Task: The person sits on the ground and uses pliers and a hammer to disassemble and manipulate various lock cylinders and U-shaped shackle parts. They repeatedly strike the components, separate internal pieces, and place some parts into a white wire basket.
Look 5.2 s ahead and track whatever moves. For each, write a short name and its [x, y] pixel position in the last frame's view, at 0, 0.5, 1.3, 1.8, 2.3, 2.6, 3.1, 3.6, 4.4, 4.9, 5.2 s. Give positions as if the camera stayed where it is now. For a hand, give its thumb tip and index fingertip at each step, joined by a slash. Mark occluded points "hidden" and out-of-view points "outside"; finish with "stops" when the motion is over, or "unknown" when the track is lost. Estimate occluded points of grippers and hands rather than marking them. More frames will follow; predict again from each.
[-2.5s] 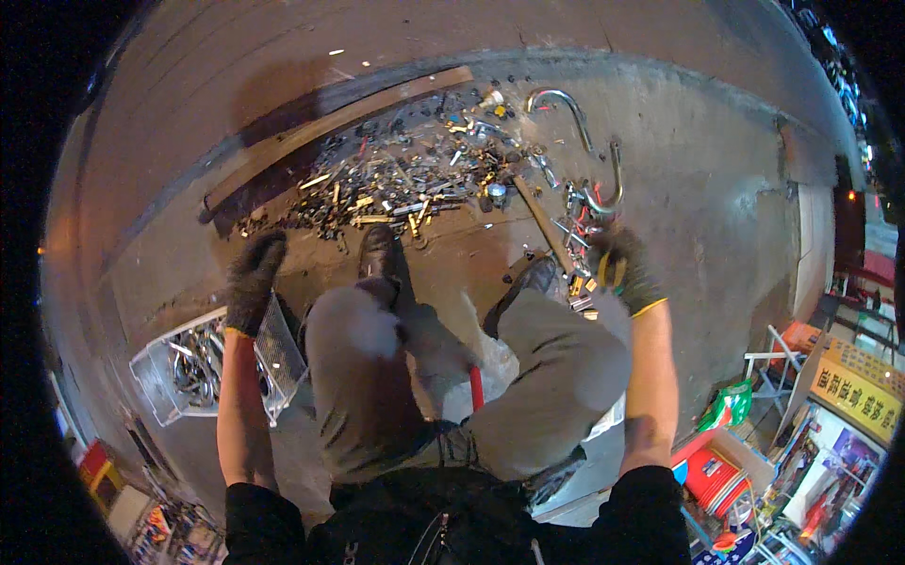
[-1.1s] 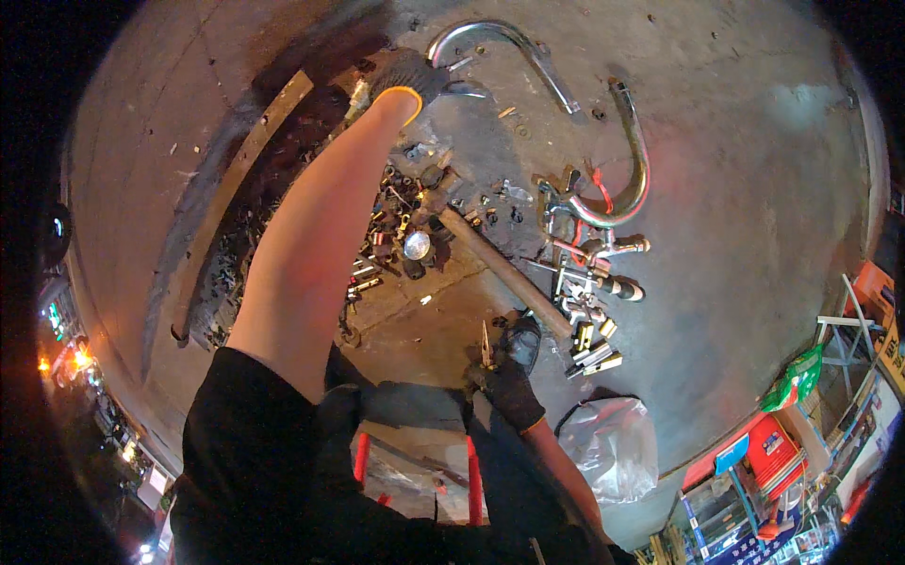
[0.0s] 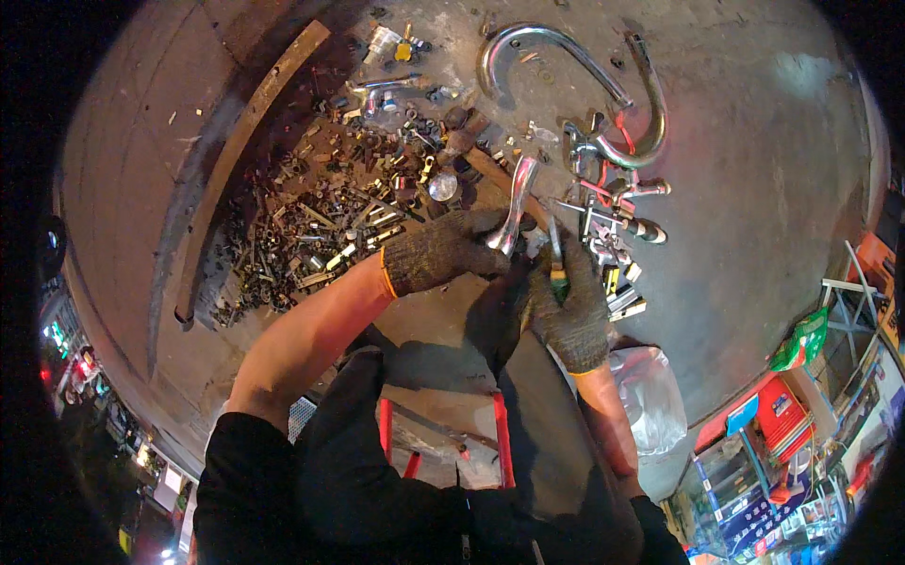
green-and-yellow handled pliers: [556, 257] [533, 273] [513, 259] stops
flat chrome faucet lever: [515, 202] [510, 194] [497, 210] [479, 187] [465, 173] [468, 190] [436, 203] [398, 203] [226, 477] hidden hidden
chrome tap with long threaded stem: [635, 189] [635, 189] [623, 194] [463, 209] [448, 205] [444, 221] [406, 237] [364, 250] [258, 493] hidden hidden
small chrome tap with lever: [580, 145] [580, 145] [580, 145] [580, 145] [550, 171] [495, 220] [461, 241] [419, 248] [237, 481] hidden hidden
left hand: [504, 271]/[522, 237] [496, 256]/[509, 228] [491, 238]/[497, 246] [480, 242]/[486, 225] [463, 233]/[482, 225] [475, 255]/[480, 243] [447, 264]/[449, 246] [401, 262]/[407, 253] [243, 489]/[239, 474] [247, 460]/[251, 462] [234, 456]/[232, 453]
right hand: [536, 272]/[554, 229] [523, 277]/[535, 241] [635, 193]/[647, 174] [505, 264]/[507, 235] [529, 214]/[539, 196] [462, 273]/[485, 249] [449, 309]/[459, 292] [490, 305]/[490, 301] [484, 317]/[491, 309] [453, 358]/[470, 351] [478, 373]/[495, 369]

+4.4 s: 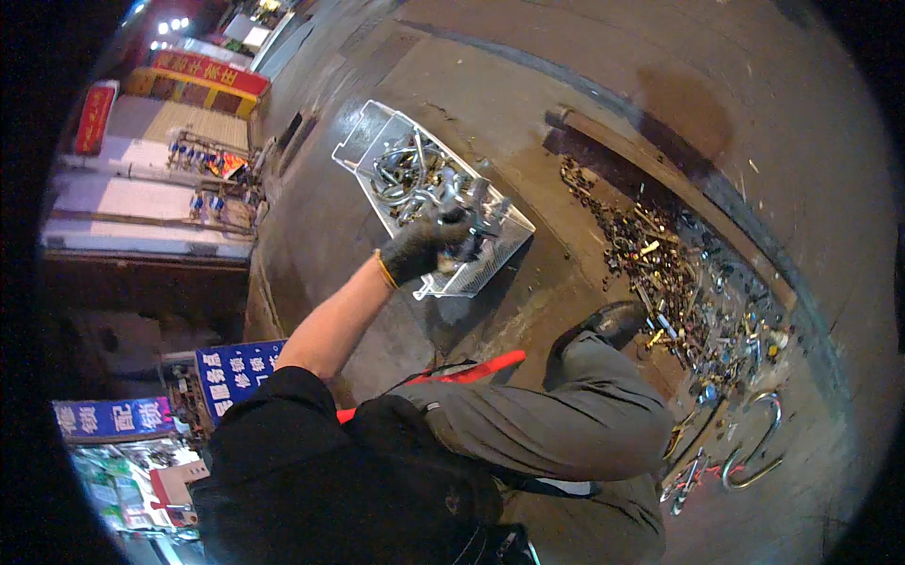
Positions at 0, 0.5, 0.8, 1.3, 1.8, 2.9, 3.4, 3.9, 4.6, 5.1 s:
chrome gooseneck faucet spout: [775, 410] [775, 410] [775, 410] [775, 410] [775, 410] [756, 397] [750, 404] [739, 349] [704, 241] [677, 247]
chrome gooseneck spout with brass end: [741, 483] [741, 483] [741, 483] [741, 483] [749, 487] [758, 432] [750, 447] [752, 379] [783, 316] [783, 316]
long rusty curved steel bar: [686, 191] [686, 191] [686, 191] [686, 191] [686, 191] [711, 214] [696, 244] [711, 267] [686, 255] [675, 231]
left hand: [470, 224]/[481, 218] [398, 175]/[385, 175] [431, 173]/[422, 163] [596, 297]/[607, 288] [695, 344]/[697, 339] [732, 258]/[743, 238] [708, 265]/[708, 254] [723, 350]/[725, 346] [683, 236]/[682, 245] [652, 241]/[657, 250]
right hand: [656, 440]/[651, 439] [648, 436]/[639, 440] [645, 454]/[634, 459] [684, 466]/[678, 470] [745, 459]/[755, 461] [743, 437]/[748, 442] [731, 446]/[735, 452] [738, 406]/[745, 400] [730, 341]/[744, 325] [749, 315]/[760, 300]

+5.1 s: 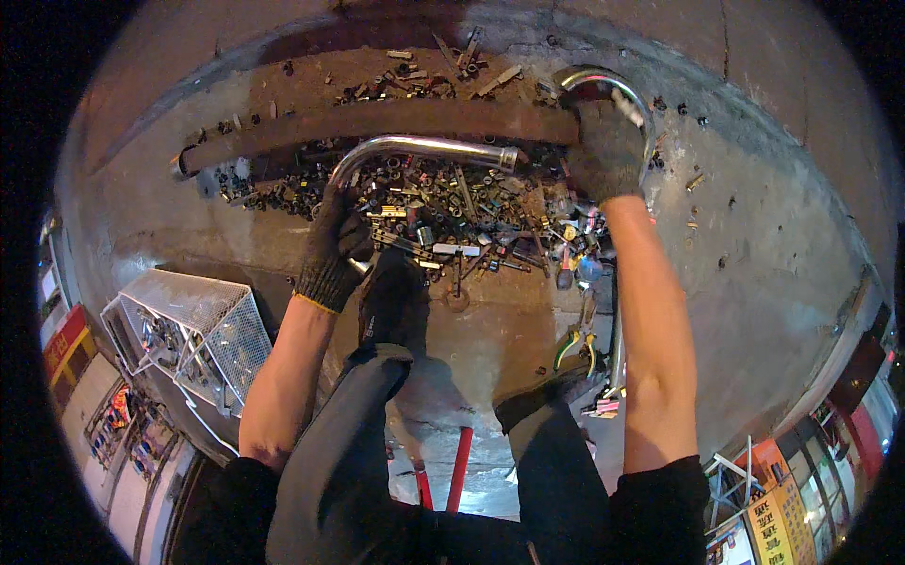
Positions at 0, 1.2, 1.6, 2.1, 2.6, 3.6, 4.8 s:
chrome gooseneck faucet spout: [389, 144] [464, 137] [455, 138] [451, 132] [447, 131] [450, 130] [464, 137]
wooden-handled hammer: hidden [634, 304] [599, 235] [644, 249] [600, 231] [624, 213] [696, 311]
left hand: [337, 187]/[354, 188] [441, 185]/[442, 193] [428, 183]/[416, 188] [427, 174]/[413, 180] [421, 163]/[420, 173] [423, 155]/[416, 166] [440, 160]/[431, 167]
right hand: [573, 134]/[574, 102] [618, 350]/[623, 349] [584, 297]/[585, 288] [594, 309]/[590, 303] [588, 297]/[588, 298] [590, 300]/[603, 270] [575, 300]/[581, 287]

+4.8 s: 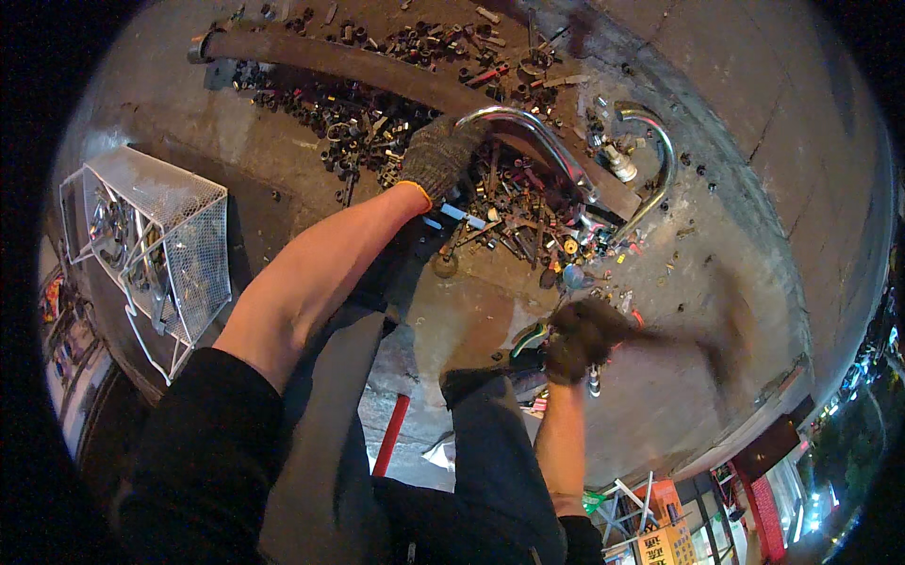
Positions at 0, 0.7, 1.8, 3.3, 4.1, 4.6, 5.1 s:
chrome gooseneck faucet spout: [509, 114] [513, 109] [529, 123] [546, 137] [549, 143] [718, 260] outside
wooden-handled hammer: [672, 339] [661, 234] [685, 249] [766, 401] [659, 260] [591, 337] [591, 337]
left hand: [482, 127]/[463, 130] [491, 138]/[471, 129] [506, 155]/[494, 139] [512, 161]/[498, 154] [509, 165]/[495, 152] [675, 255]/[658, 226] outside
right hand: [570, 299]/[576, 289] [608, 285]/[589, 293] [599, 285]/[595, 293] [650, 295]/[637, 295] [602, 283]/[601, 293] [633, 373]/[654, 352] outside

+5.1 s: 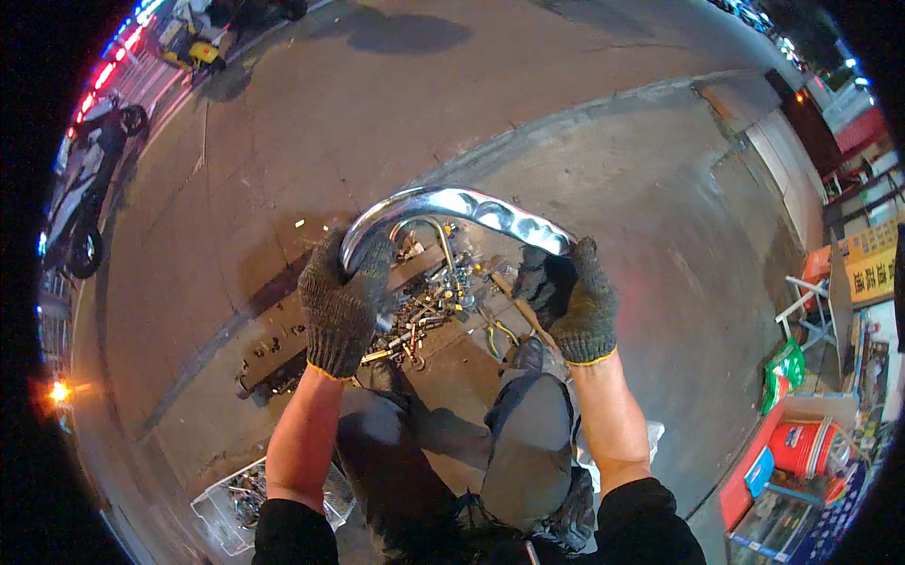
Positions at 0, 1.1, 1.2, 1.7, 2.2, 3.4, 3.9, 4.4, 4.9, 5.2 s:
chrome gooseneck faucet spout: [441, 199] [564, 360] [558, 360] [538, 348] [533, 351] [500, 369] [470, 356] [471, 354] [455, 362] [473, 353]
left hand: [378, 253]/[369, 234] [566, 397]/[566, 339] [573, 394]/[576, 340] [565, 376]/[555, 331] [554, 393]/[551, 340] [525, 421]/[530, 355] [468, 330]/[464, 307] [447, 330]/[476, 308] [468, 384]/[472, 349] [497, 389]/[471, 348]
right hand: [589, 241]/[544, 237] [540, 368]/[551, 337] [534, 368]/[547, 333] [518, 367]/[522, 330] [484, 381]/[485, 349] [464, 401]/[461, 362] [450, 371]/[458, 371] [440, 382]/[448, 385] [436, 423]/[424, 383] [457, 376]/[454, 354]

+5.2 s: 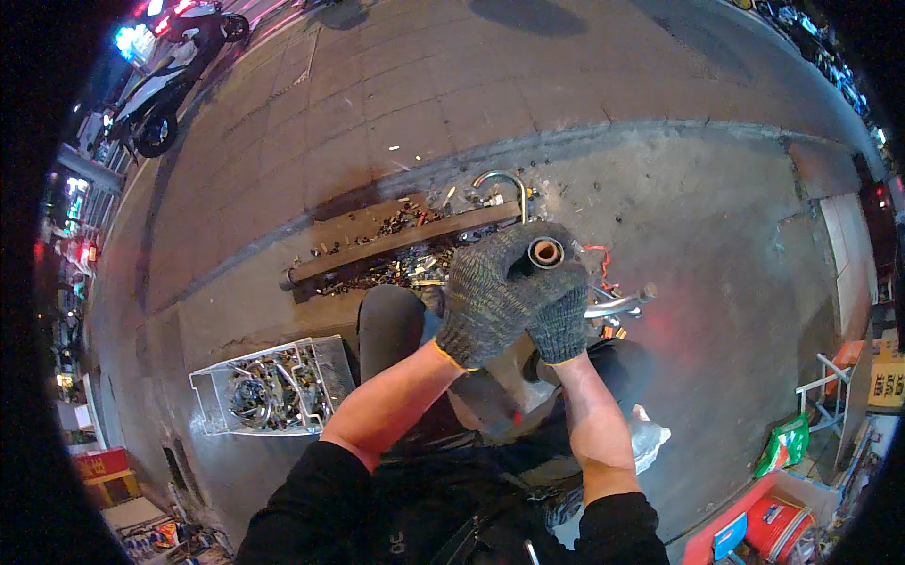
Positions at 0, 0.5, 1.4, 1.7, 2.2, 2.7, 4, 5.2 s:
chrome gooseneck faucet spout: [546, 256] [548, 272] [560, 311] [556, 303] [567, 320] [543, 329] [452, 207] [454, 247]
wooden-handled hammer: [606, 287] [606, 287] [606, 287] [606, 287] [606, 287] [606, 287] hidden [508, 225]
left hand: [566, 273]/[554, 234] [566, 293]/[553, 241] [554, 350]/[575, 296] [575, 330]/[571, 279] [567, 340]/[573, 292] [550, 358]/[569, 322] [451, 206]/[452, 207] [457, 244]/[455, 257]
right hand: [518, 286]/[523, 265] [511, 284]/[530, 247] [515, 314]/[517, 270] [522, 283]/[514, 259] [515, 284]/[506, 264] [503, 310]/[498, 276] [514, 232]/[512, 215] [517, 249]/[518, 250]

